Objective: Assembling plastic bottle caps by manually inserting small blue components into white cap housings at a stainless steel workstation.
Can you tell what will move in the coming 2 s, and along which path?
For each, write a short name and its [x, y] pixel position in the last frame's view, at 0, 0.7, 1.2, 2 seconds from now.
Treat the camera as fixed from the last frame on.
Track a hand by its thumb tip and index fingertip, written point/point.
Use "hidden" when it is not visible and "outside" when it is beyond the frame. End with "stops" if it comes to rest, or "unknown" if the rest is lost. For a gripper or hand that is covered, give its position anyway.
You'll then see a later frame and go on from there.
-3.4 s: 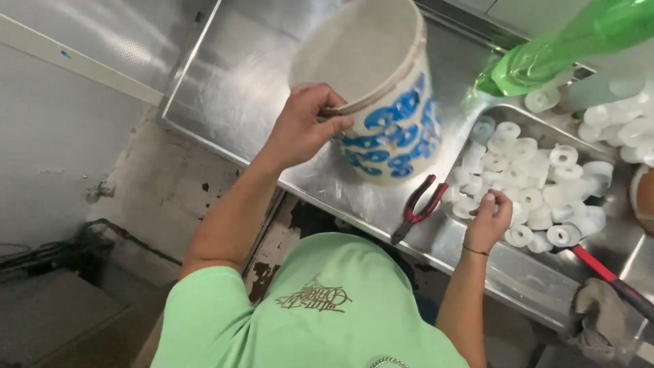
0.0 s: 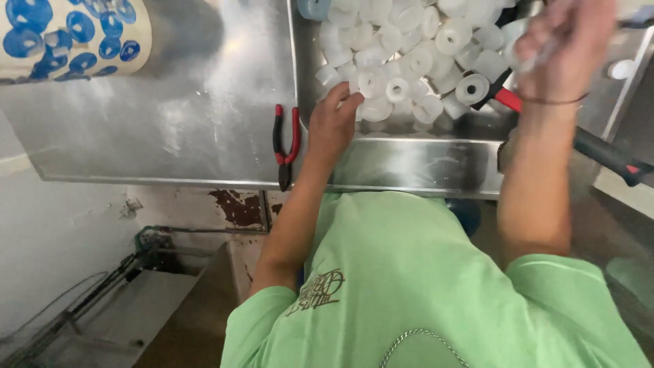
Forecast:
white plastic cap housing: hidden [350, 154] [321, 197] [290, 198]
handful of small white plugs: hidden [378, 201] [335, 224] [287, 176]
left hand: [347, 104]/[357, 98] [335, 165]/[342, 163] [293, 206]/[302, 206] [297, 157]/[311, 163]
right hand: [543, 12]/[524, 17] [379, 176]/[366, 183] [351, 205]/[335, 191] [262, 228]/[291, 190]

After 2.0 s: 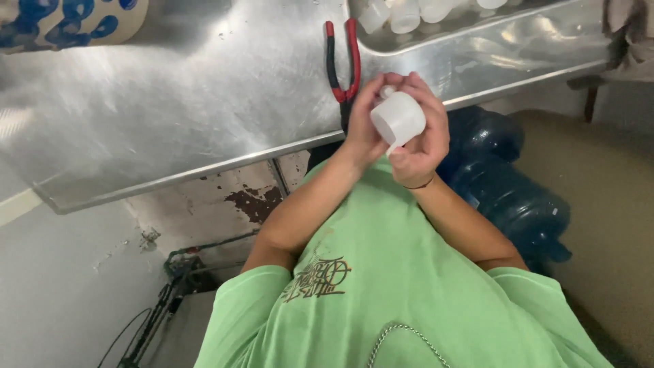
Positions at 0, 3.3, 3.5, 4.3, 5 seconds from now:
white plastic cap housing: [398, 119] [349, 198] [345, 197] [355, 194] [362, 186]
left hand: [378, 77]/[399, 79] [380, 162]/[358, 174] [372, 159]/[354, 174] [384, 141]/[377, 162] [372, 123]/[387, 144]

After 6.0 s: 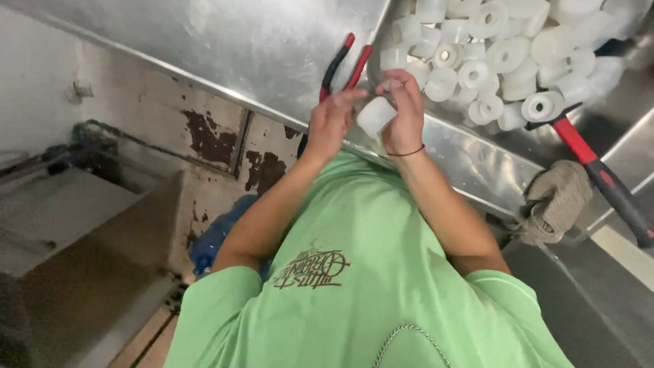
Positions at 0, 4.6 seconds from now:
left hand: [340, 97]/[361, 94] [381, 137]/[373, 96]
right hand: [394, 82]/[389, 74] outside

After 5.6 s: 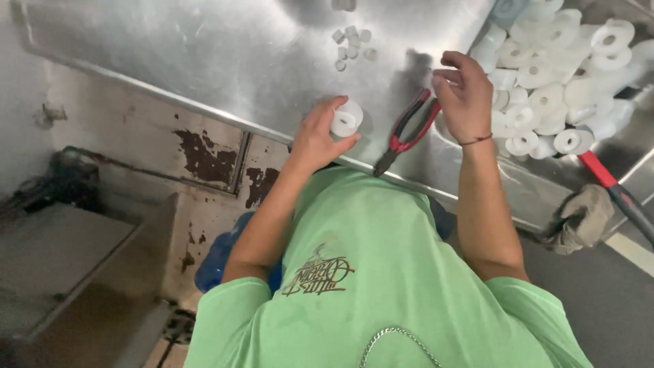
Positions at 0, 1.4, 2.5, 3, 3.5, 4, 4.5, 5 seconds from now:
white plastic cap housing: [344, 119] [466, 142] [426, 138] [221, 81] [272, 44] [302, 35] [295, 32] [326, 98]
left hand: [356, 137]/[345, 101] [468, 157]/[473, 125] [432, 149]/[414, 117] [236, 75]/[206, 70] [294, 49]/[265, 30] [318, 43]/[297, 20] [310, 36]/[283, 18] [335, 109]/[331, 86]
right hand: [440, 79]/[444, 57] outside unknown

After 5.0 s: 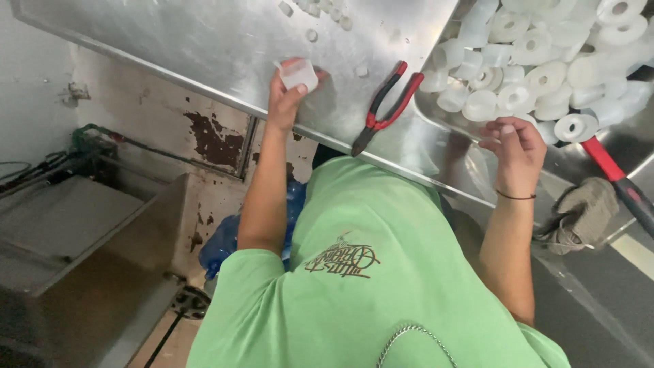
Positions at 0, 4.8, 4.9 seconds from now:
white plastic cap housing: [298, 76] [271, 78] [283, 81]
left hand: [307, 87]/[304, 63] [280, 79]/[260, 64] [300, 88]/[267, 61]

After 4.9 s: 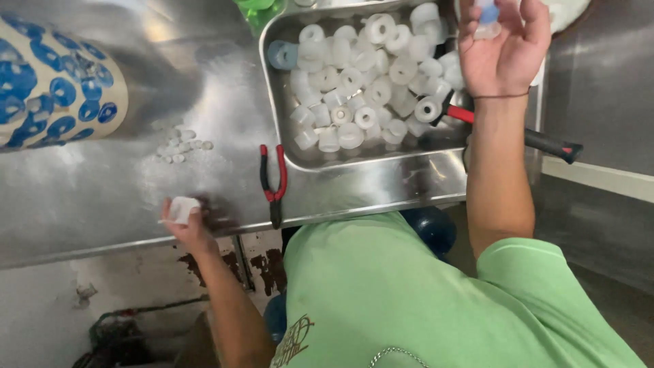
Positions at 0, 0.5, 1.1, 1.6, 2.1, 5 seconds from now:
white plastic cap housing: [183, 211] [216, 224] [155, 241] [165, 237] [172, 231] [333, 192]
handful of blue and white plugs: [486, 19] [243, 166] [219, 193] [213, 168] [202, 151] [202, 151]
left hand: [196, 209]/[166, 203] [233, 238]/[207, 190] [171, 260]/[153, 206] [176, 250]/[161, 211] [186, 245]/[169, 208] [353, 204]/[328, 169]
right hand: outside [249, 144]/[224, 154] [216, 174]/[202, 181] [203, 170]/[196, 160] [213, 181]/[197, 177] unknown

